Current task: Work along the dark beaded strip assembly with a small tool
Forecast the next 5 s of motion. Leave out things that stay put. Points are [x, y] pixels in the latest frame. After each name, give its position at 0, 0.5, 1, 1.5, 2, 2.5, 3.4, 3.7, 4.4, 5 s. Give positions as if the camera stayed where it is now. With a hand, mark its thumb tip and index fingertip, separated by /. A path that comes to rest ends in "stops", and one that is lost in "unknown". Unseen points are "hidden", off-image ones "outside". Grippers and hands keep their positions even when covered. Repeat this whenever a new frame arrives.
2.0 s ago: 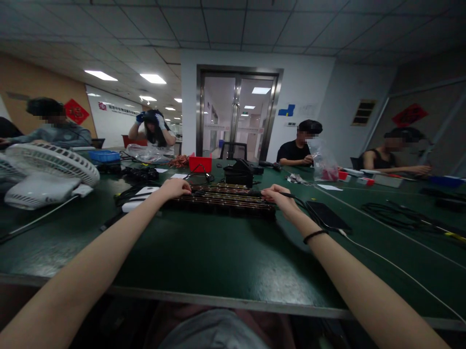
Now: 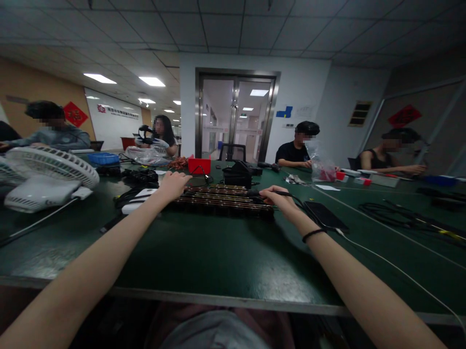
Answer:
left hand: [187, 186]/[192, 179] [227, 216]/[228, 201] stops

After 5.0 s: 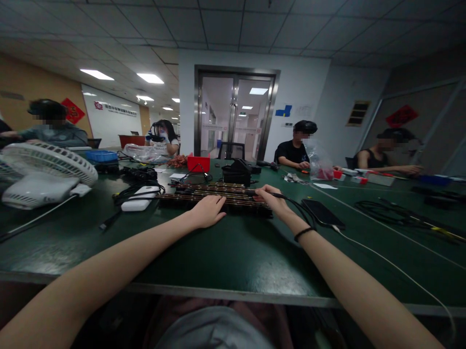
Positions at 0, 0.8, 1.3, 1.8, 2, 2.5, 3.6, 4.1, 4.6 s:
left hand: [225, 213]/[227, 200] [227, 212]/[227, 197] [231, 205]/[222, 199] stops
right hand: [254, 191]/[258, 195] [252, 188]/[257, 190] [252, 187]/[259, 188] [246, 186]/[246, 184] [248, 184]/[250, 180] [249, 187]/[251, 186] [248, 187]/[256, 192] stops

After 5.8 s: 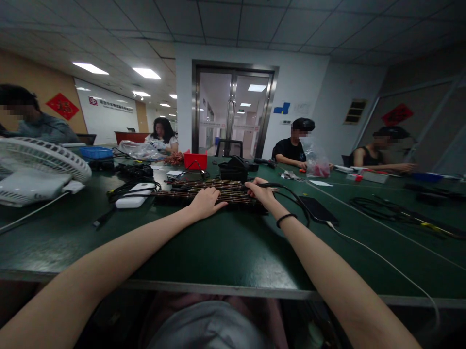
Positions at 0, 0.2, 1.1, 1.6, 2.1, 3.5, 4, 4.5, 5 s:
small black corded tool: [254, 186] [254, 186] [263, 180] [263, 182] stops
left hand: [226, 203]/[218, 198] [226, 203]/[218, 198] [226, 203]/[218, 199] [226, 202]/[218, 199] [227, 203]/[219, 199] [228, 202]/[217, 185] stops
right hand: [245, 184]/[252, 189] [245, 184]/[252, 189] [257, 178]/[259, 181] [258, 178]/[261, 181] [256, 182]/[259, 185] [260, 182]/[261, 185] [260, 182]/[261, 187] [256, 182]/[258, 186] [256, 182]/[257, 186]

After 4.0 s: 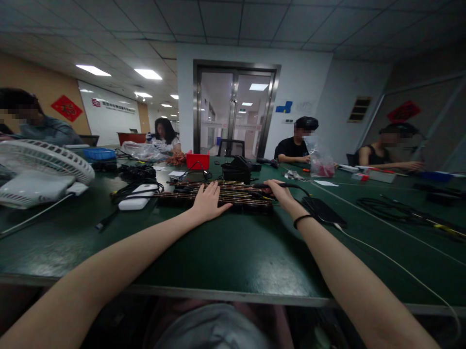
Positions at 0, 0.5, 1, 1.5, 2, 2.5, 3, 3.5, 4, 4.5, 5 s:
left hand: [231, 204]/[220, 187] [231, 204]/[220, 188] [231, 204]/[221, 189] [231, 204]/[221, 191] [231, 204]/[221, 193] [231, 204]/[221, 195] stops
right hand: [265, 183]/[265, 188] [260, 183]/[262, 188] [260, 183]/[262, 187] [260, 183]/[262, 187] [255, 184]/[258, 188] stops

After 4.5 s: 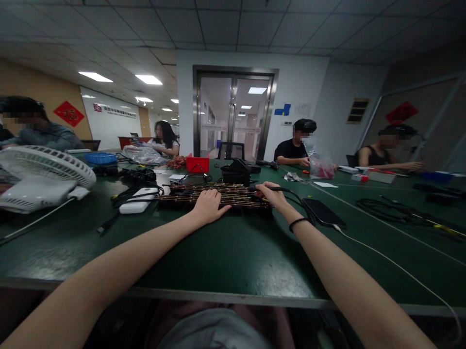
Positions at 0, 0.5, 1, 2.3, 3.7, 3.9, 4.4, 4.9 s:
left hand: [230, 205]/[219, 200] [230, 205]/[219, 199] [230, 206]/[220, 198] [231, 206]/[221, 191] [231, 206]/[220, 191] [231, 206]/[220, 191] [231, 207]/[224, 200] [231, 208]/[224, 201]

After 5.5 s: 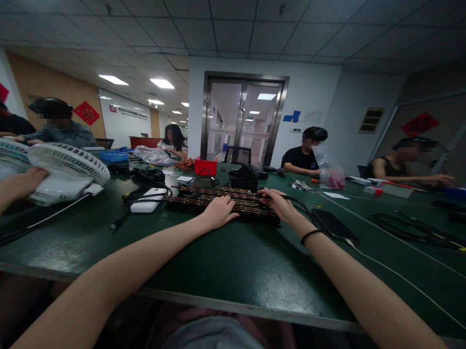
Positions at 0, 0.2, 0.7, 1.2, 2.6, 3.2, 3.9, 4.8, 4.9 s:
right hand: [261, 188]/[265, 194] [266, 183]/[270, 193] [263, 186]/[267, 196] [260, 188]/[265, 197] [261, 188]/[266, 196] [270, 178]/[272, 193] [268, 180]/[271, 195] unknown

